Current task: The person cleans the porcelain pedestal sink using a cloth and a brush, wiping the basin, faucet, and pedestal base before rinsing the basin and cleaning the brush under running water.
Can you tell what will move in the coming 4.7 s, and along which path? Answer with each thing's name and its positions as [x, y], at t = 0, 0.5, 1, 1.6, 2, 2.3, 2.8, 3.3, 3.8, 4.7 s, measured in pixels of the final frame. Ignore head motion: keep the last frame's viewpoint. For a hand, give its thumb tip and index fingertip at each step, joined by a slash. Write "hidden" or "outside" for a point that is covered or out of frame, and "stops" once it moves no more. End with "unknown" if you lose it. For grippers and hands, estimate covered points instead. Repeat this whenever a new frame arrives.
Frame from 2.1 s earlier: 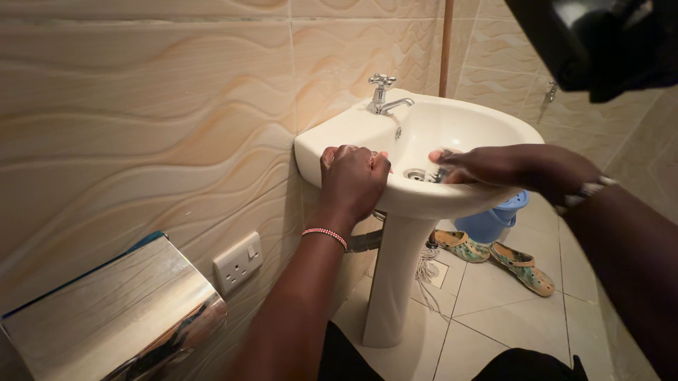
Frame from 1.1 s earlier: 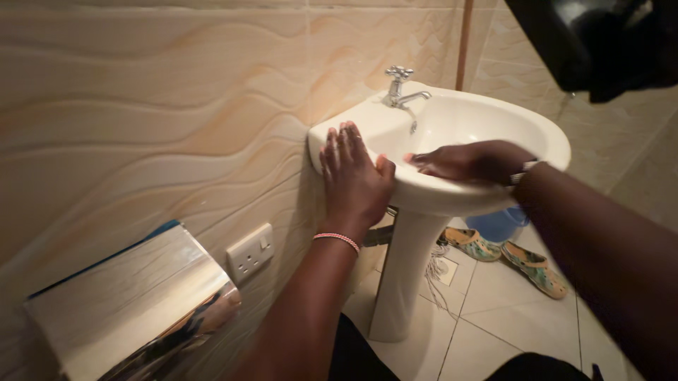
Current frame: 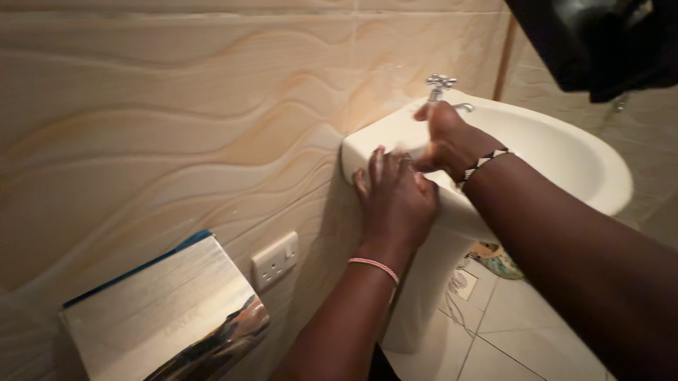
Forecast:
blue cleaning cloth: [415, 157] [430, 142] [416, 169] [421, 175] [424, 178] [452, 191] [510, 211] hidden hidden [429, 175]
right hand: [414, 114]/[411, 136] [430, 109]/[427, 126] [397, 137]/[394, 170] [402, 143]/[405, 181] [429, 165]/[426, 203] [452, 181]/[452, 196] [479, 201]/[482, 217] [487, 203]/[488, 217] [482, 196]/[489, 217] [464, 168]/[444, 186]

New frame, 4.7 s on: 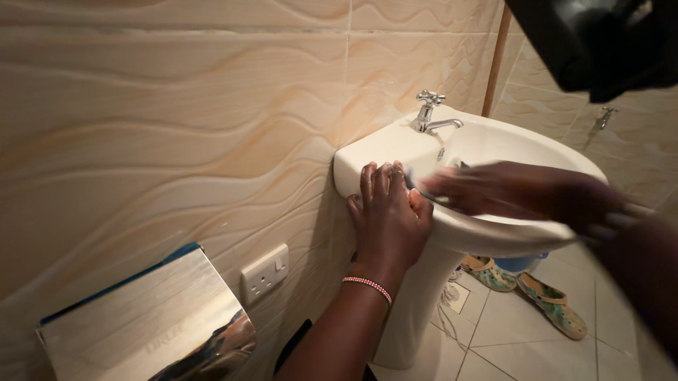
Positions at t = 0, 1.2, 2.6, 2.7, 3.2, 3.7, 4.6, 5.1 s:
blue cleaning cloth: [414, 183] hidden [486, 216] [485, 215] [478, 210] [479, 211] [454, 215] [384, 166]
left hand: [414, 196]/[393, 165] [406, 194]/[385, 165] [475, 211]/[469, 216] [471, 210]/[468, 210] [461, 210]/[453, 211] [461, 213]/[451, 212] [416, 191]/[422, 196] [363, 169]/[365, 151]
right hand: [448, 176]/[429, 193] [461, 201]/[453, 216] [498, 224]/[469, 194] [498, 226]/[473, 200] [491, 220]/[463, 195] [494, 216]/[497, 216] [486, 208]/[466, 195] [374, 180]/[372, 184]

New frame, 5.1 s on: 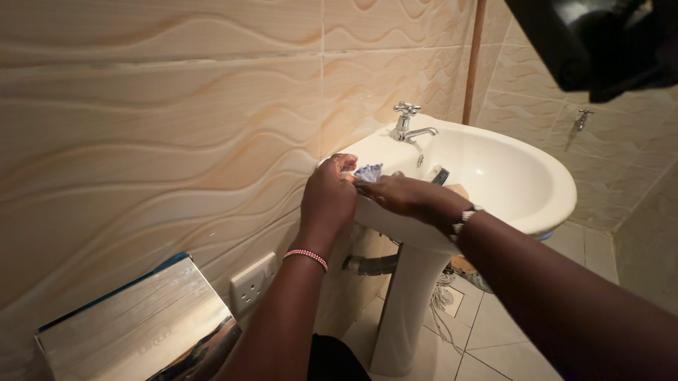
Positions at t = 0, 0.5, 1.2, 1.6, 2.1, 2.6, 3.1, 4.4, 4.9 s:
blue cleaning cloth: [369, 173] [381, 182] [382, 179] [387, 180] [415, 198] [456, 212] [497, 226] hidden [526, 217]
left hand: [349, 176]/[350, 159] [356, 185]/[363, 177] [358, 200]/[338, 155] [363, 199]/[345, 155] [356, 201]/[361, 170] [358, 200]/[375, 181] [436, 214]/[431, 219] [439, 197]/[429, 215] [438, 196]/[428, 213]
right hand: [360, 186]/[361, 190] [375, 187]/[364, 191] [368, 149]/[385, 186] [377, 143]/[383, 192] [420, 181]/[421, 190] [426, 212]/[427, 221] [467, 210]/[469, 221] [450, 213]/[434, 209] [498, 248]/[534, 219]

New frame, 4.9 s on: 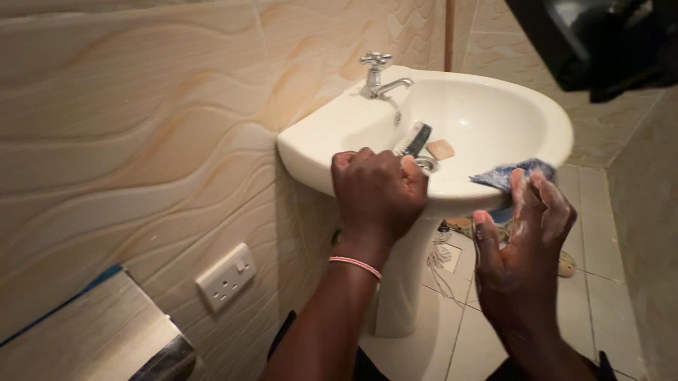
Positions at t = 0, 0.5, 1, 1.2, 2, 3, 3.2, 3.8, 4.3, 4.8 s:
blue cleaning cloth: [511, 175] [488, 216] [501, 209] [528, 181] [318, 121] [336, 100] [321, 107] [317, 117] [331, 125] [382, 107]
left hand: [410, 160]/[401, 181] [410, 159]/[400, 182] [407, 164]/[400, 183] [404, 166]/[398, 181] [292, 162]/[265, 132] [363, 159]/[355, 165] [374, 160]/[366, 165] stops
right hand: [480, 214]/[521, 176] [503, 205]/[475, 197] [525, 178]/[494, 164] [479, 199]/[503, 195] [306, 150]/[306, 127] [331, 109]/[331, 109] [322, 124]/[308, 113] [333, 125]/[326, 121] [356, 133]/[331, 122] [388, 98]/[384, 101]

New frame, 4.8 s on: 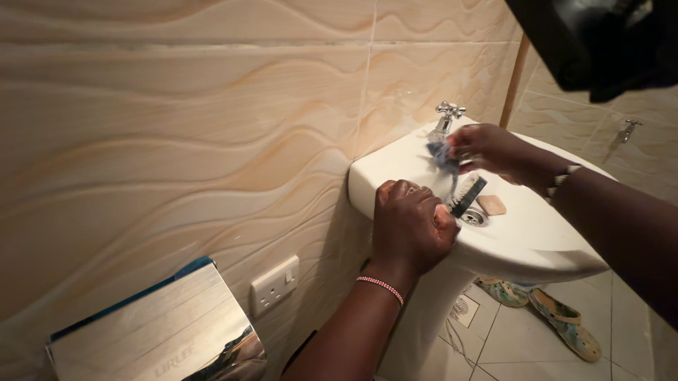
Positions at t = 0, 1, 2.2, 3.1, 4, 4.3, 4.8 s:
blue cleaning cloth: [443, 157] [456, 150] [468, 130] [462, 153] [442, 129] [430, 128] [430, 126]
right hand: [451, 149]/[446, 151] [452, 144]/[462, 141] [465, 119]/[463, 136] [449, 144]/[459, 146] [434, 119]/[433, 115] [428, 125]/[435, 108] [421, 134]/[434, 106]

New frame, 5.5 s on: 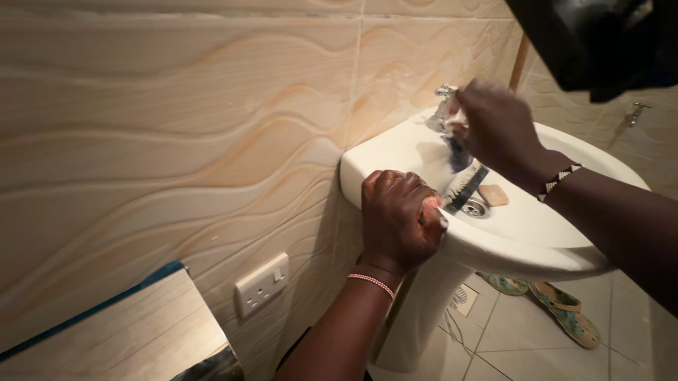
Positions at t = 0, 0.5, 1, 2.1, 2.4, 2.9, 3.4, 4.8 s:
blue cleaning cloth: [458, 150] [493, 225] [480, 219] [413, 156] [405, 125] [401, 130] [406, 118] [417, 143]
left hand: [435, 205]/[433, 206] [436, 204]/[435, 204] [435, 207]/[434, 208] [433, 203]/[431, 205] [431, 202]/[429, 204] [433, 205]/[431, 203] [432, 204]/[431, 206] [425, 199]/[425, 193]
right hand: [454, 140]/[457, 106] [471, 214]/[473, 202] [484, 218]/[484, 215] [428, 158]/[433, 158] [393, 148]/[392, 138] [398, 135]/[392, 125] [409, 136]/[422, 127] [431, 144]/[424, 143]

